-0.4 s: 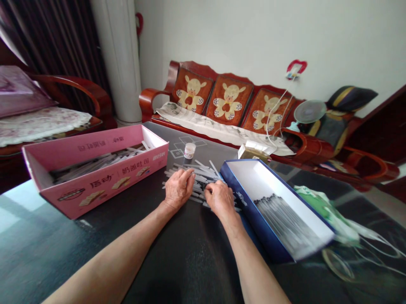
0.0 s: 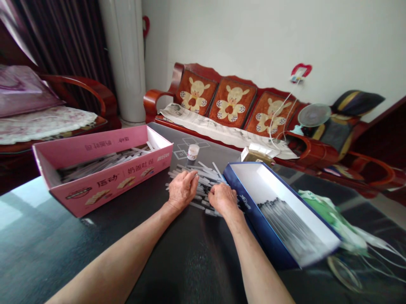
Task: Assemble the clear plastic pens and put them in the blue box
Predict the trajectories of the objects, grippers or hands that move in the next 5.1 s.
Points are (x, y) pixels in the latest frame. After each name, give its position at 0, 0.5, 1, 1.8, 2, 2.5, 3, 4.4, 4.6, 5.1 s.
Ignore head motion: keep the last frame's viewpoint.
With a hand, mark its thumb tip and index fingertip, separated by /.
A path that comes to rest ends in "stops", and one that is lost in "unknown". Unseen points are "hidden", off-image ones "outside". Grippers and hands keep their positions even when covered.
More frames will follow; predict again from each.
clear plastic pen barrel: (192, 177) (201, 180) (203, 180) (208, 184) (212, 186) (213, 186) (210, 183) (212, 187) stops
thin pen refill: hidden (225, 181) (220, 182) (227, 187) (230, 188) hidden hidden hidden hidden hidden
left hand: (197, 177)/(197, 173) (204, 184)/(204, 178) (205, 186)/(206, 182) (209, 192)/(214, 185) (211, 194)/(216, 187) (211, 193)/(216, 185) (205, 189)/(212, 182) (209, 192)/(213, 187) stops
right hand: (212, 193)/(211, 196) (229, 192)/(226, 189) (237, 183)/(231, 183) (234, 185)/(227, 185) (226, 187)/(219, 188) (235, 182)/(234, 184) (215, 201)/(210, 200) (221, 188)/(220, 186) (218, 190)/(218, 186) (217, 191)/(216, 188)

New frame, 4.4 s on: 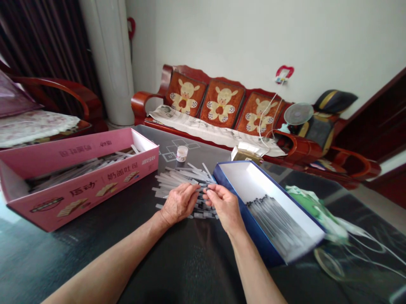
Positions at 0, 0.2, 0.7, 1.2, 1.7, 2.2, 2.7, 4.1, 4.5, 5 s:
clear plastic pen barrel: (199, 188) (199, 189) (200, 191) (200, 191) (200, 190) (201, 190) (202, 191) (202, 192) (202, 188) (183, 169)
left hand: (196, 193)/(201, 188) (197, 195)/(201, 190) (197, 195)/(203, 189) (197, 196)/(204, 191) (199, 195)/(203, 191) (200, 196)/(205, 191) (201, 198)/(206, 193) (201, 199)/(203, 198) (198, 190)/(197, 184) (186, 177)/(188, 170)
right hand: (208, 189)/(207, 186) (205, 190)/(206, 187) (204, 192)/(203, 189) (203, 192)/(202, 190) (204, 193)/(202, 193) (204, 195)/(203, 196) (207, 193)/(205, 199) (205, 190)/(203, 204) (214, 184)/(208, 196) (200, 210)/(197, 212)

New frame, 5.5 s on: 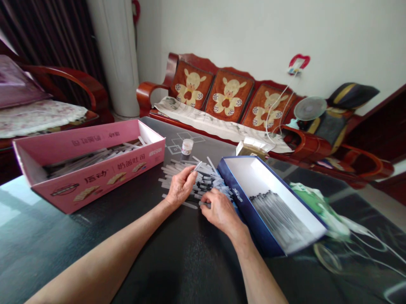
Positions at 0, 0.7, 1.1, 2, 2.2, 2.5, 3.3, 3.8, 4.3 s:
clear plastic pen barrel: (195, 169) (209, 182) (210, 182) (208, 182) (208, 182) (209, 183) (210, 179) (239, 185) hidden
translucent pen cap: (203, 203) (219, 178) (218, 179) (215, 182) (215, 182) (215, 183) hidden hidden hidden
left hand: (196, 173)/(198, 168) (206, 189)/(211, 181) (206, 189)/(211, 181) (203, 189)/(204, 187) (202, 189)/(204, 189) (201, 189)/(204, 188) (203, 187)/(208, 181) (201, 187)/(207, 172) (195, 181)/(200, 168)
right hand: (205, 204)/(203, 204) (224, 177)/(225, 175) (222, 179)/(224, 176) (214, 182)/(216, 180) (214, 182)/(216, 180) (214, 183)/(215, 182) (211, 189)/(212, 178) (259, 193)/(254, 188) (270, 231)/(275, 244)

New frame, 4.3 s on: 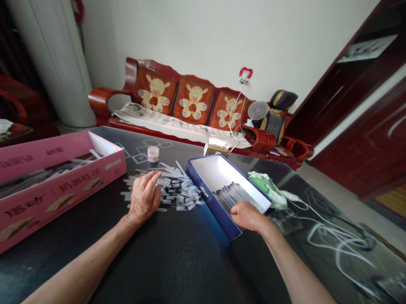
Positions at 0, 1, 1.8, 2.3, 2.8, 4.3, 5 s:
clear plastic pen barrel: hidden (133, 164) (134, 167) (159, 179) (164, 181) (167, 183) (173, 190)
translucent pen cap: hidden hidden hidden (177, 214) (177, 214) (175, 213) (176, 190)
left hand: (158, 187)/(162, 173) (131, 170)/(131, 165) (137, 167)/(141, 164) (160, 183)/(164, 177) (166, 186)/(168, 183) (168, 190)/(172, 181) (172, 195)/(176, 189)
right hand: (230, 216)/(235, 225) (172, 200)/(172, 202) (167, 206)/(165, 208) (180, 190)/(181, 182) (198, 182)/(191, 182) (178, 210)/(174, 212) (179, 188)/(183, 185)

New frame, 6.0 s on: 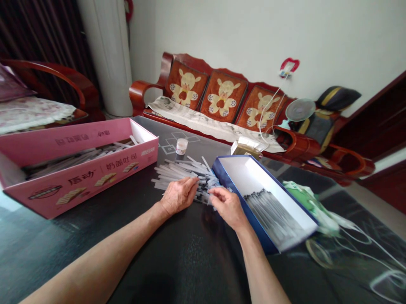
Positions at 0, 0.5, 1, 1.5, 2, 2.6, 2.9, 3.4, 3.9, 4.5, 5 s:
clear plastic pen barrel: (195, 181) (194, 179) (196, 180) (201, 185) (203, 186) (203, 186) (205, 187) (205, 188) (206, 188) (206, 190) (207, 181)
translucent pen cap: (210, 192) (201, 208) stops
left hand: (197, 186)/(199, 181) (195, 184)/(198, 178) (196, 186)/(199, 180) (200, 190)/(203, 185) (201, 192)/(205, 187) (202, 191)/(204, 185) (203, 193)/(205, 188) (203, 194)/(206, 189) (204, 195)/(206, 191) (204, 196)/(206, 192) (201, 186)/(206, 176)
right hand: (211, 196)/(209, 191) (204, 198)/(200, 198) (204, 193)/(204, 193) (208, 188)/(209, 185) (206, 189)/(206, 185) (207, 188)/(205, 186) (213, 189)/(209, 190) (210, 190)/(207, 192) (211, 190)/(208, 198) (209, 187)/(207, 204) (217, 181)/(210, 194)

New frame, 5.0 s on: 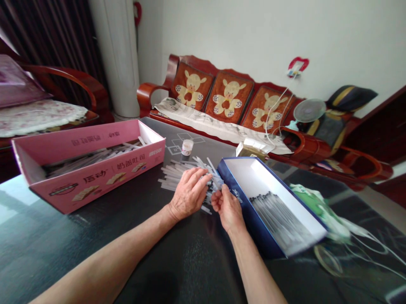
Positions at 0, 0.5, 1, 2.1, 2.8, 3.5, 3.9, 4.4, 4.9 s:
clear plastic pen barrel: (212, 182) (192, 165) (199, 176) (209, 189) (209, 191) hidden hidden hidden hidden
translucent pen cap: (206, 209) (206, 209) (205, 206) (215, 189) (216, 191) hidden hidden hidden hidden
left hand: (206, 188)/(211, 177) (196, 172)/(198, 166) (200, 181)/(200, 175) (206, 193)/(207, 191) (207, 193)/(204, 194) (201, 187)/(209, 175) (190, 175)/(193, 165) (176, 166)/(179, 159) (181, 191)/(182, 190)
right hand: (222, 183)/(215, 195) (207, 196)/(206, 203) (207, 207)/(202, 203) (216, 189)/(218, 186) (213, 190)/(216, 189) (283, 229)/(279, 232) (263, 235)/(268, 242) (226, 206)/(223, 208) (209, 200)/(205, 194)

